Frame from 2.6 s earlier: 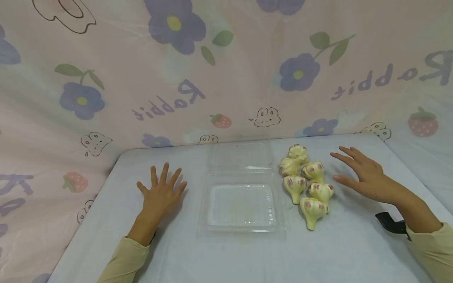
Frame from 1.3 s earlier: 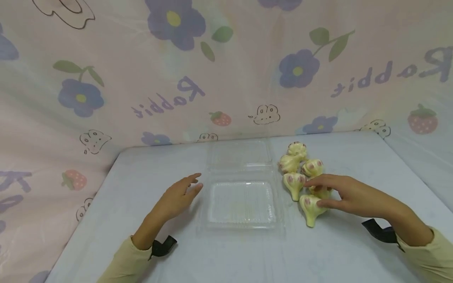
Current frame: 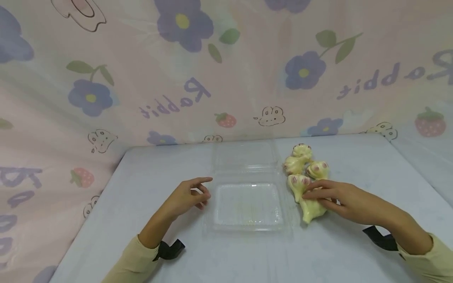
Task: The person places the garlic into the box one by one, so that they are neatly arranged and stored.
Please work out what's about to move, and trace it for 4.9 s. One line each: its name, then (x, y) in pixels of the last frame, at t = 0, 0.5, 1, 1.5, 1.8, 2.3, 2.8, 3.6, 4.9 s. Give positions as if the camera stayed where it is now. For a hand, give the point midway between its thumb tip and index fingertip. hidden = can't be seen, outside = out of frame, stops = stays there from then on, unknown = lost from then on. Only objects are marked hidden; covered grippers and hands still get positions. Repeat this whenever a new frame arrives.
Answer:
garlic bulb with purple streaks: (311, 209) (312, 209) (314, 211) (320, 218) (319, 219) (308, 210) (311, 215) (309, 211) (311, 189)
right hand: (313, 201) (313, 202) (316, 213) (321, 218) (323, 221) (309, 213) (313, 217) (312, 213) (317, 191)

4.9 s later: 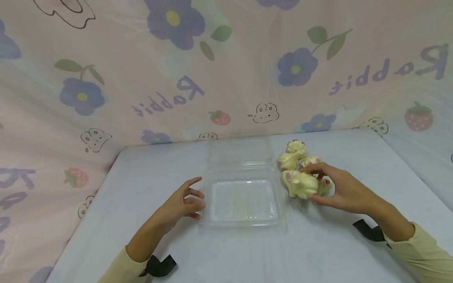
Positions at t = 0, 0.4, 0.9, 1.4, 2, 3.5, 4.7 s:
garlic bulb with purple streaks: (304, 185) (306, 182) (295, 182) (286, 183) (281, 180) (241, 178) (224, 189)
right hand: (310, 187) (310, 183) (299, 183) (288, 183) (285, 182) (244, 178) (225, 190)

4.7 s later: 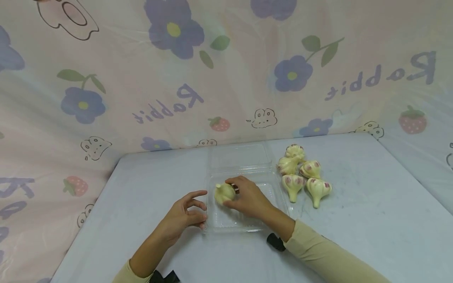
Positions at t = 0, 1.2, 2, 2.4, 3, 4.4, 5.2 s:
garlic bulb with purple streaks: (319, 189) (319, 189) (319, 189) (319, 189) (319, 189) (319, 189) (311, 196)
right hand: (225, 194) (226, 192) (226, 192) (229, 190) (283, 180) (319, 191) (314, 191)

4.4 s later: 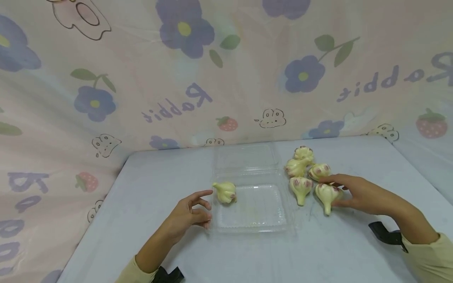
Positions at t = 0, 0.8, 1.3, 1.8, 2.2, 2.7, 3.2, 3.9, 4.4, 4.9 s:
garlic bulb with purple streaks: (327, 195) (320, 199) (323, 193) (323, 192) (324, 190) (321, 193) (320, 200) stops
right hand: (329, 195) (324, 195) (328, 187) (321, 194) (327, 191) (317, 194) (313, 201) (318, 201) stops

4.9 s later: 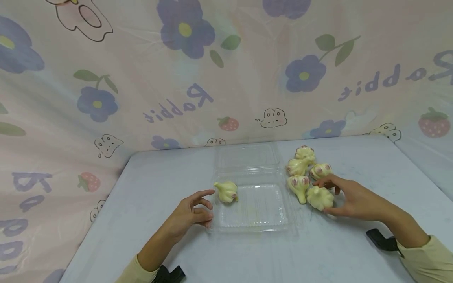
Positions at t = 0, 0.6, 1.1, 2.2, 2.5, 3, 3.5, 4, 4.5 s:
garlic bulb with purple streaks: (320, 197) (322, 194) (325, 191) (326, 188) (322, 189) (303, 188) (290, 188) (276, 192) (264, 189)
right hand: (322, 201) (324, 197) (328, 194) (330, 191) (325, 191) (308, 191) (293, 189) (279, 194) (267, 191)

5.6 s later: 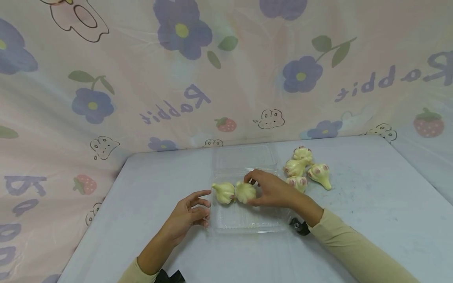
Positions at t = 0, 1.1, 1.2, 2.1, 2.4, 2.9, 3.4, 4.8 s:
right hand: (248, 195) (248, 195) (248, 195) (249, 194) (249, 194) (258, 188) (301, 179) (304, 186)

